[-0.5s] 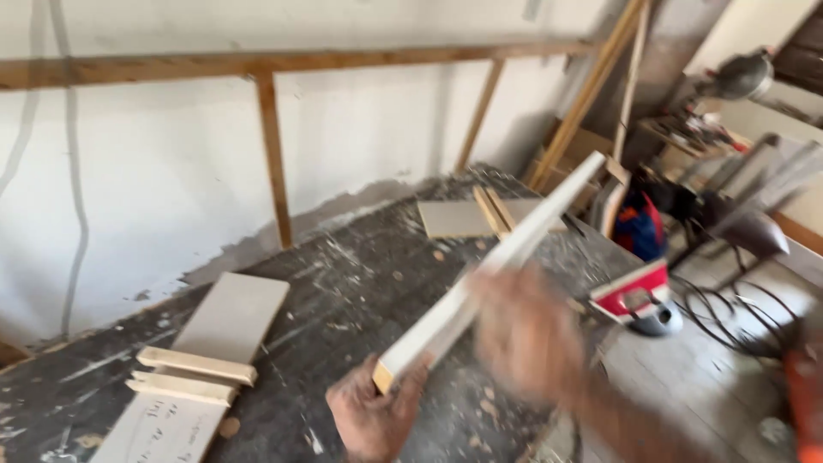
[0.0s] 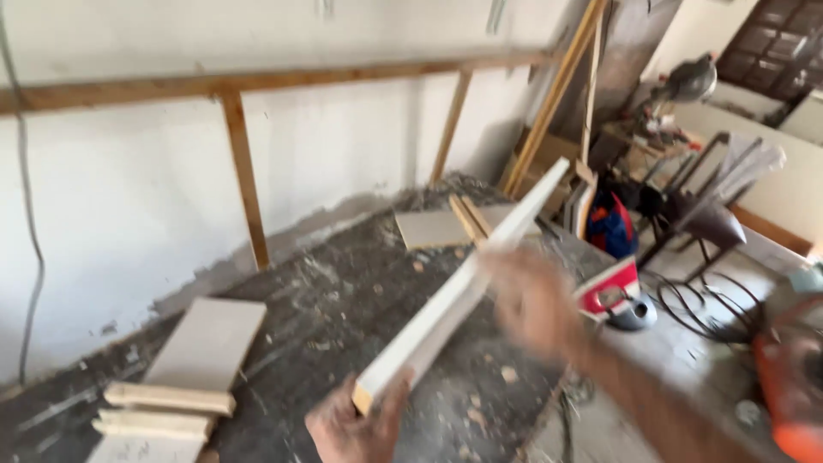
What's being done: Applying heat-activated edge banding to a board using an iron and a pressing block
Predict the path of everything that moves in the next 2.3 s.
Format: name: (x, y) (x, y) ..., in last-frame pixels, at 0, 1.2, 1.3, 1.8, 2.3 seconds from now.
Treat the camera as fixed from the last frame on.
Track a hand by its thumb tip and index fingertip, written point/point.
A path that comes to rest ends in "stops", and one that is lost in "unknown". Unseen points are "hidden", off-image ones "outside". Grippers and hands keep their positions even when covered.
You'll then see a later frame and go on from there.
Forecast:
small pressing block: hidden hidden (551, 182) (503, 218) hidden
right hand: (499, 298)/(477, 262) (523, 227)/(504, 200) (547, 200)/(533, 168) (510, 215)/(500, 184) (558, 181)/(543, 156)

